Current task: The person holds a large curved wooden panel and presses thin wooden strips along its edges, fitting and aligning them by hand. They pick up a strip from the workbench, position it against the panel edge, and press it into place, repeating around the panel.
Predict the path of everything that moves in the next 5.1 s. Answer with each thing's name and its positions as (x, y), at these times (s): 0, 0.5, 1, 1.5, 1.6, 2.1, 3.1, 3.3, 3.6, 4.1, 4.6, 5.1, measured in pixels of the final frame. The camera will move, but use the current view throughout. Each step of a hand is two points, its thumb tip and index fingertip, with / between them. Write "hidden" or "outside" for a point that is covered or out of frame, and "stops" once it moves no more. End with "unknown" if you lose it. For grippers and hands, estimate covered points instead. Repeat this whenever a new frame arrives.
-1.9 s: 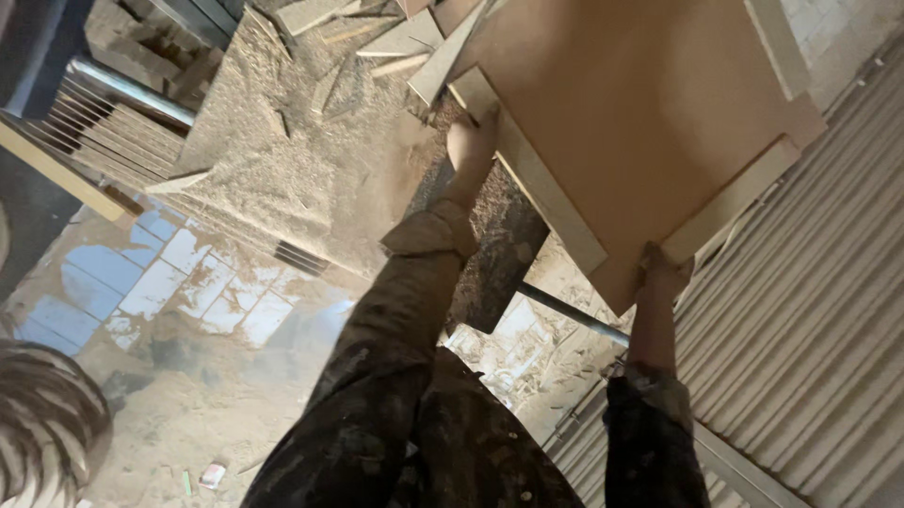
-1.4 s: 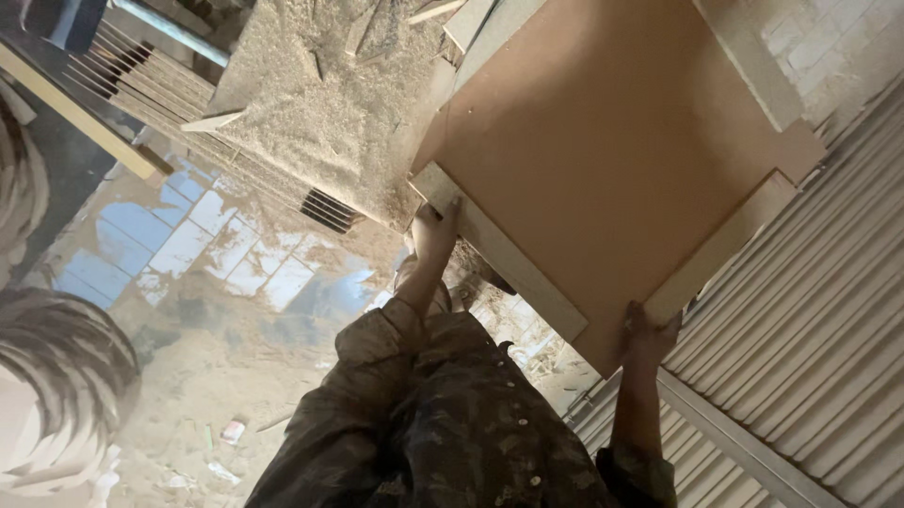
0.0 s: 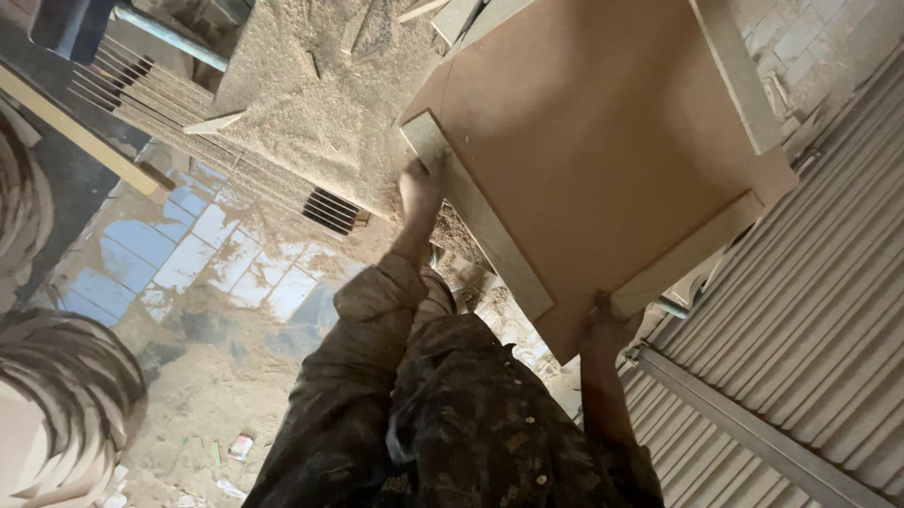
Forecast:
brown wooden panel with edge strips: (586, 144) (602, 118) (628, 83) (595, 139) (596, 135) (592, 126) (621, 98) (600, 137) (605, 135) (606, 129) (607, 144) (599, 132)
left hand: (449, 155)/(443, 171) (475, 125)/(467, 147) (501, 70)/(489, 87) (461, 138)/(451, 164) (462, 124)/(455, 151) (458, 108)/(457, 132) (483, 104)/(475, 116) (452, 153)/(452, 164) (452, 127)/(449, 146) (441, 145)/(435, 165) (432, 154)/(427, 172) (425, 77)/(423, 84)
right hand: (601, 294)/(629, 288) (597, 270)/(623, 266) (622, 223)/(637, 218) (625, 278)/(627, 271) (627, 278)/(623, 268) (600, 275)/(596, 268) (601, 248)/(594, 247) (603, 298)/(615, 283) (630, 288)/(625, 278) (610, 280)/(603, 271) (603, 293)/(596, 284) (582, 299)/(571, 288)

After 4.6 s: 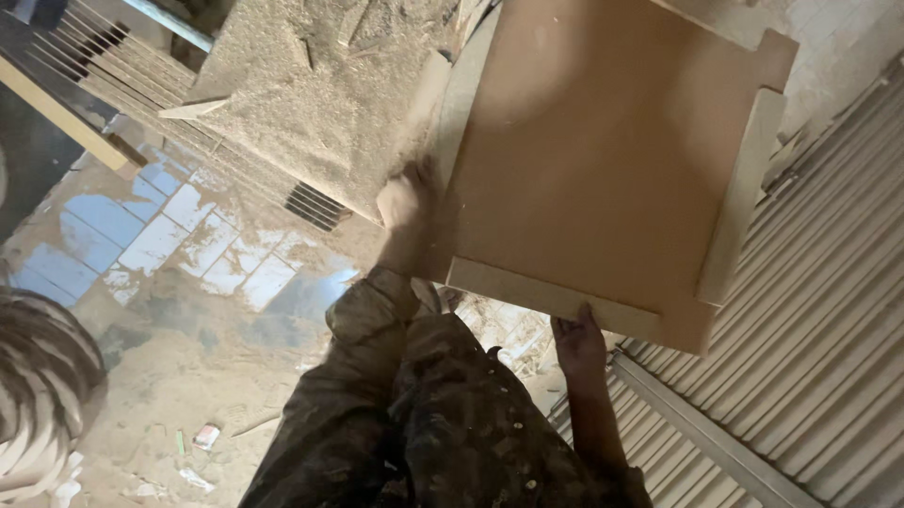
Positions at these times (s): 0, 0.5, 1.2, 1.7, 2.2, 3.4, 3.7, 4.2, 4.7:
brown wooden panel with edge strips: (605, 158) (598, 146) (577, 156) (586, 151) (666, 70) (592, 161) (587, 169) (585, 166) (590, 153)
left hand: (427, 154)/(420, 172) (426, 74)/(422, 80) (441, 228)/(437, 243) (442, 202)/(437, 214) (512, 71)/(498, 98) (437, 170)/(433, 190) (430, 168)/(427, 183) (427, 139)/(422, 158) (459, 173)/(451, 190)
right hand: (588, 305)/(582, 295) (568, 310)/(557, 298) (548, 315)/(541, 304) (537, 309)/(531, 298) (586, 203)/(579, 193) (620, 327)/(601, 313) (611, 332)/(592, 317) (590, 331)/(573, 319) (574, 319)/(562, 304)

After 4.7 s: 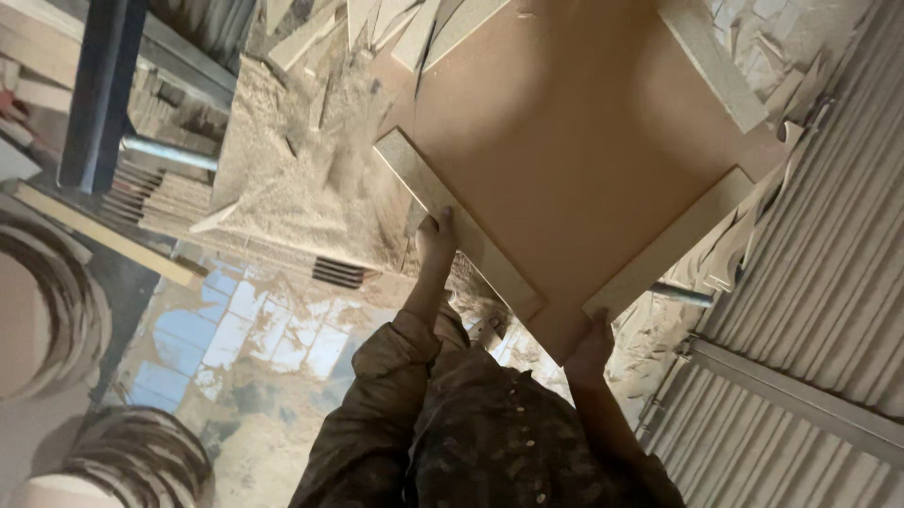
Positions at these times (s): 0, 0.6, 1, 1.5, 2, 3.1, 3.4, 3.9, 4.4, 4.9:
brown wooden panel with edge strips: (568, 148) (608, 75) (586, 153) (582, 155) (583, 159) (571, 154) (566, 151) (568, 145) (573, 118) (573, 140)
left hand: (450, 204)/(450, 222) (474, 95)/(468, 122) (483, 251)/(487, 262) (476, 246)/(479, 262) (467, 241)/(473, 256) (437, 195)/(439, 213) (434, 183)/(436, 204) (442, 214)/(441, 226) (439, 175)/(441, 188) (436, 201)/(437, 211)
right hand: (606, 312)/(593, 299) (618, 231)/(597, 222) (633, 311)/(635, 301) (648, 302)/(635, 300) (641, 308)/(628, 303) (639, 284)/(619, 278) (621, 281)/(605, 277) (599, 291)/(594, 284) (591, 274)/(583, 270) (622, 284)/(607, 277)

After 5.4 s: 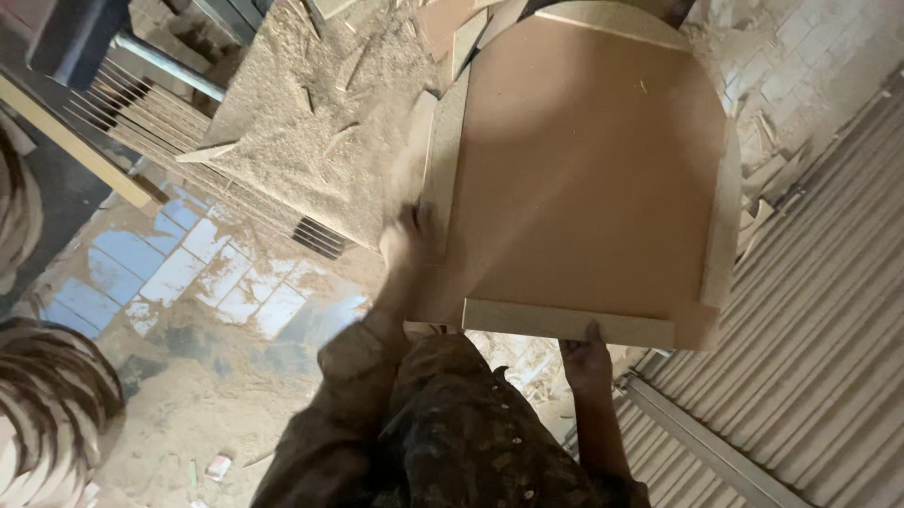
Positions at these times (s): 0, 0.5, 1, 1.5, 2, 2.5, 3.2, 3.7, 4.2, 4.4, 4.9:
brown wooden panel with edge strips: (585, 172) (600, 155) (589, 178) (577, 178) (570, 187) (580, 172) (645, 113) (578, 179) (570, 184) stops
left hand: (432, 210)/(427, 206) (437, 174)/(431, 178) (414, 188)/(412, 184) (409, 138)/(405, 145) (430, 275)/(427, 285) (435, 224)/(436, 234) (497, 98)/(488, 120) (431, 230)/(434, 242) (428, 204)/(426, 224) (423, 201)/(421, 221) (421, 172)/(417, 192)
right hand: (598, 326)/(592, 317) (601, 302)/(595, 293) (573, 329)/(558, 322) (573, 335)/(559, 327) (561, 339)/(555, 334) (549, 321)/(544, 314) (590, 231)/(587, 221) (625, 366)/(630, 348) (603, 372)/(605, 354) (594, 382)/(598, 360) (575, 371)/(583, 354)

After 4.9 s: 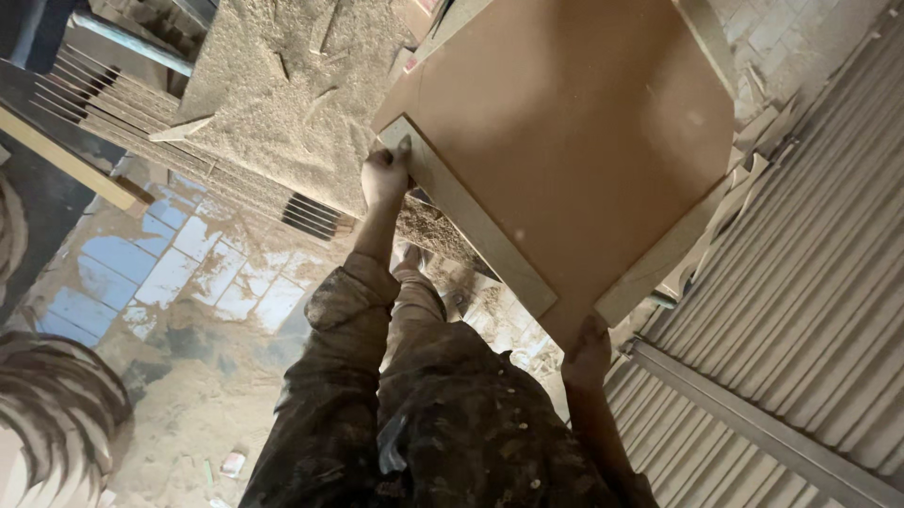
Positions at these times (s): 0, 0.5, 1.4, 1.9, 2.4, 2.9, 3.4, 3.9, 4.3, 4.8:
brown wooden panel with edge strips: (557, 138) (557, 140) (608, 62) (575, 145) (570, 142) (565, 139) (568, 131) (570, 135) (580, 110) (578, 119)
left hand: (407, 136)/(406, 159) (429, 176)/(432, 199) (476, 46)/(465, 69) (438, 197)/(441, 212) (433, 173)/(435, 190) (424, 143)/(420, 167) (425, 115)/(425, 143) (434, 161)/(432, 170) (440, 126)/(439, 146) (434, 134)/(435, 147)
right hand: (581, 330)/(587, 312) (567, 328)/(565, 314) (572, 257)/(585, 234) (634, 290)/(619, 284) (620, 295)/(608, 290) (588, 299)/(572, 294) (562, 294)/(548, 287) (536, 295)/(520, 295) (532, 276)/(517, 278) (545, 278)/(538, 277)

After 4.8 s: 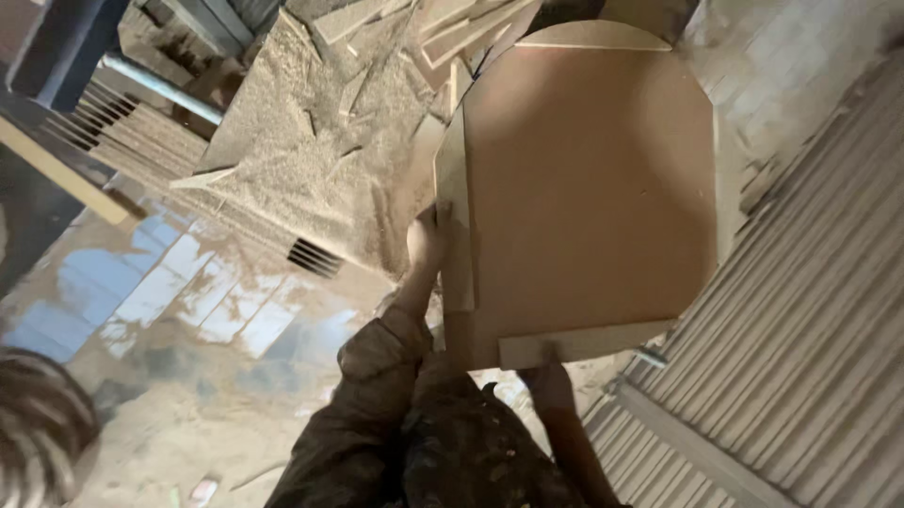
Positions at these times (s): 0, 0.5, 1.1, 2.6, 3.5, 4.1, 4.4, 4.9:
brown wooden panel with edge strips: (586, 186) (578, 187) (588, 173) (572, 183) (625, 116) (571, 193) stops
left hand: (451, 190)/(448, 199) (449, 228)/(433, 222) (438, 195)/(429, 204) (439, 271)/(434, 284) (481, 164)/(472, 186) (430, 254)/(428, 270) (428, 256)/(426, 273) (425, 243)/(424, 262)
right hand: (545, 331)/(537, 328) (570, 340)/(558, 332) (566, 309)/(554, 305) (535, 325)/(527, 314) (585, 248)/(572, 241) (654, 326)/(631, 320) (651, 330)/(626, 324) (651, 334)/(627, 332)

